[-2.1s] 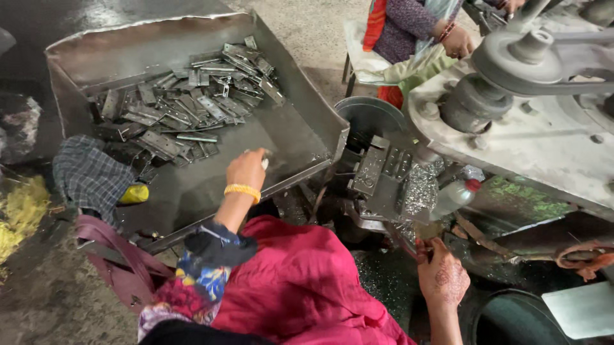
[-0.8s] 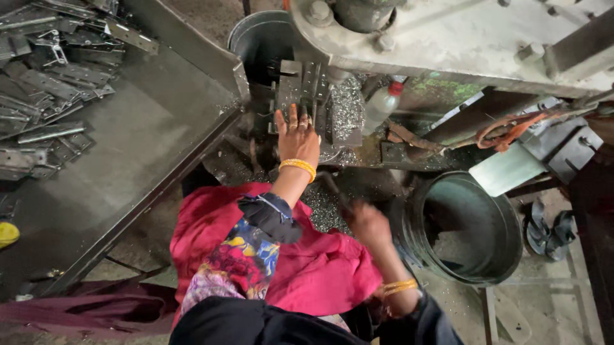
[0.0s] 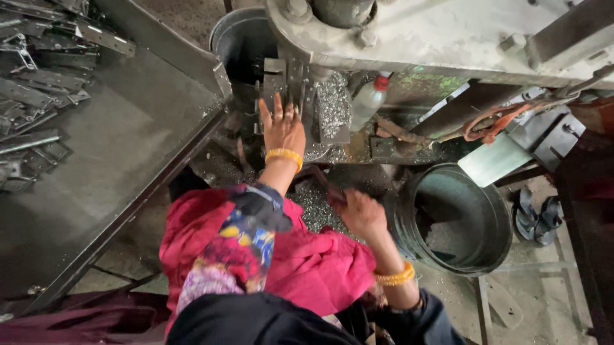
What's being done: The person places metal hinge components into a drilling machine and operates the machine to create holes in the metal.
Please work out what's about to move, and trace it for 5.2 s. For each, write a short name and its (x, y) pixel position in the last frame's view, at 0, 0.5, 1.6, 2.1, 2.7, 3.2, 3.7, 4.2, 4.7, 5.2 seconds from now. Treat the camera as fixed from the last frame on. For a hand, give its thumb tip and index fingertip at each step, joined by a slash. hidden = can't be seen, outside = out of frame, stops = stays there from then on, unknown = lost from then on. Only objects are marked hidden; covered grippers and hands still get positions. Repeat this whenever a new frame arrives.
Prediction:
steel hinge: (296, 94) (295, 89) (303, 95) (301, 103) (292, 113) (301, 111) (300, 112) (298, 99) (294, 93) (292, 87)
left hand: (296, 122)/(293, 106) (295, 115)/(293, 99) (319, 127)/(314, 121) (302, 132)/(297, 116) (303, 139)/(289, 120) (301, 136)/(294, 120) (301, 137)/(292, 122) (297, 128)/(294, 112) (297, 121)/(293, 106) (296, 111)/(292, 96)
right hand: (338, 208)/(350, 203) (335, 202)/(347, 189) (335, 187)/(342, 173) (332, 197)/(347, 190) (333, 205)/(343, 197) (339, 204)/(350, 199) (334, 207)/(346, 201) (330, 211)/(343, 211) (331, 214)/(344, 213) (328, 218)/(340, 218)

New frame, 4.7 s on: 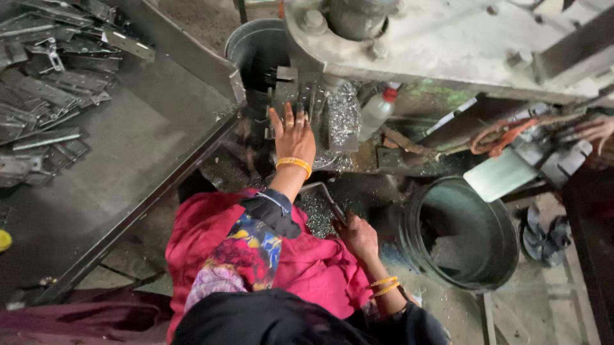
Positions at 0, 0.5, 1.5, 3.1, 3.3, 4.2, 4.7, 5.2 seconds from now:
bent metal drill feed lever: (333, 204) (331, 206) (355, 179) (363, 174) (365, 180) (334, 186) stops
steel hinge: hidden hidden hidden (143, 167) (143, 167) (143, 167) (166, 151) (307, 145)
left hand: (308, 129)/(305, 115) (308, 120)/(305, 106) (81, 164)/(50, 147) (90, 166)/(53, 173) (130, 165)/(98, 167) (129, 170)/(116, 166) (159, 167)/(156, 149) (312, 162)/(302, 144)
right hand: (336, 223)/(349, 222) (332, 226)/(344, 227) (372, 160)/(381, 169) (380, 158)/(383, 163) (379, 161)/(381, 164) (357, 179)/(367, 187) (357, 184)/(364, 190) (349, 194)/(358, 191)

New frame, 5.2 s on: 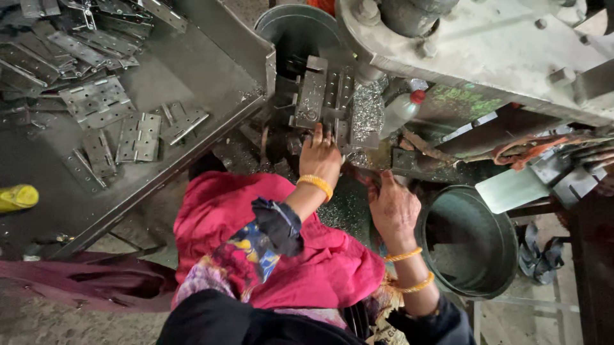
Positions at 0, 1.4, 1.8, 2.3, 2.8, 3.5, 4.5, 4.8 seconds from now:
bent metal drill feed lever: (360, 175) (346, 197) (351, 200) (346, 192) (349, 200) (352, 183) (349, 199) (349, 202)
steel hinge: (335, 133) (335, 110) (342, 113) (334, 90) (342, 91) (351, 108) (341, 112) (340, 110)
left hand: (338, 151)/(329, 133) (331, 131)/(330, 113) (336, 134)/(337, 117) (329, 115)/(328, 99) (336, 109)/(337, 92) (347, 130)/(351, 119) (343, 136)/(338, 116) (341, 129)/(336, 112)
right hand: (372, 186)/(381, 184) (350, 217)/(360, 212) (352, 214)/(364, 218) (348, 209)/(357, 212) (350, 213)/(362, 218) (365, 201)/(373, 185) (350, 218)/(361, 223) (353, 217)/(362, 214)

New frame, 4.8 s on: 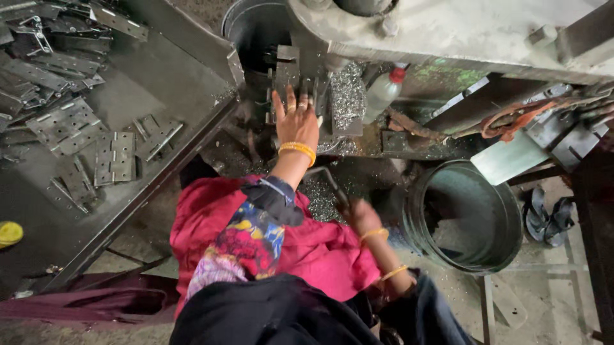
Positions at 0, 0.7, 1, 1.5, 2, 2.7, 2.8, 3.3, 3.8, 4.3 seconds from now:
bent metal drill feed lever: (336, 189) (331, 186) (335, 193) (332, 173) (330, 168) (367, 174) (359, 180) (350, 183) (339, 177) (338, 181)
steel hinge: (311, 96) (310, 93) (312, 83) hidden hidden hidden hidden hidden hidden hidden
steel hinge: (163, 139) (163, 139) (163, 139) (163, 139) (164, 127) (359, 147) (361, 146) (334, 161) (311, 114) (297, 101)
left hand: (314, 116)/(307, 98) (306, 116)/(305, 99) (312, 104)/(308, 86) (249, 148)/(253, 134) (162, 131)/(159, 125) (357, 157)/(358, 146) (359, 158)/(355, 147) (328, 160)/(324, 147) (315, 131)/(303, 114) (312, 125)/(297, 109)
right hand: (341, 203)/(351, 199) (338, 203)/(350, 203) (335, 207)/(347, 209) (338, 181)/(353, 169) (346, 174)/(361, 168) (360, 180)/(369, 148) (362, 180)/(369, 153) (361, 175)/(356, 154) (347, 186)/(356, 174) (338, 199)/(349, 193)

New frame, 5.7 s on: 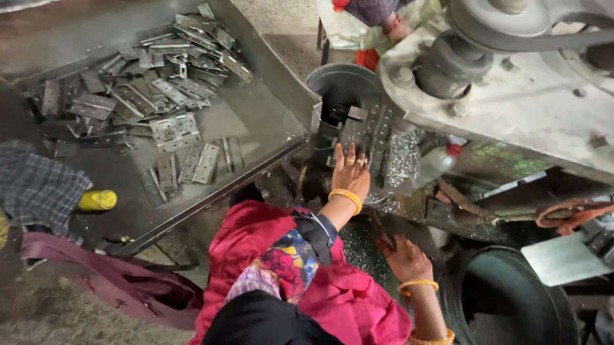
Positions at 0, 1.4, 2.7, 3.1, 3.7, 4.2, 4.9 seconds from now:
bent metal drill feed lever: (378, 230) (373, 229) (386, 216) (386, 213) (379, 215) (385, 213) (369, 241)
steel hinge: (370, 151) (367, 137) (371, 170) (374, 141) (366, 158) (370, 159) (360, 155)
left hand: (363, 170)/(365, 155) (362, 157)/(365, 143) (364, 202)/(365, 180) (379, 165)/(377, 161) (367, 180)/(363, 166) (367, 177)/(365, 162) (364, 174)/(359, 158)
right hand: (383, 248)/(394, 244) (379, 251)/(391, 246) (397, 217)/(412, 213) (396, 207)/(407, 205) (388, 214)/(402, 211) (390, 214)/(405, 211) (368, 255)/(379, 260)

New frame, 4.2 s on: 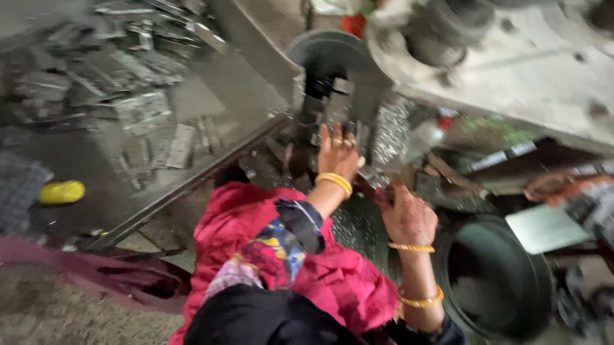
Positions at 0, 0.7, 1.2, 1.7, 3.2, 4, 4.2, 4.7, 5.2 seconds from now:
bent metal drill feed lever: (372, 192) (358, 218) (358, 214) (359, 208) (365, 193) (366, 190) (368, 192) (370, 194) (365, 195)
steel hinge: (356, 134) (346, 131) (350, 119) (352, 119) hidden hidden hidden hidden hidden
wide open steel hinge: (144, 109) (144, 109) (144, 109) (144, 109) (144, 109) (144, 109) (144, 109) (140, 110) (291, 71)
open steel hinge: (176, 146) (176, 146) (176, 146) (176, 146) (152, 157) (157, 142) (170, 139) (172, 145) (172, 145)
left hand: (354, 153)/(351, 138) (350, 151)/(344, 134) (345, 144)/(343, 131) (345, 140)/(348, 124) (212, 139)/(186, 127) (184, 138)/(177, 136) (176, 139)/(174, 137) (161, 134)/(152, 133) (280, 65)/(275, 61)
right hand: (377, 193)/(393, 189) (357, 233)/(368, 236) (359, 232)/(371, 237) (361, 225)/(374, 226) (379, 197)/(393, 194) (384, 200)/(393, 198) (385, 208)/(391, 200) (384, 212)/(396, 204) (379, 212)/(392, 203)

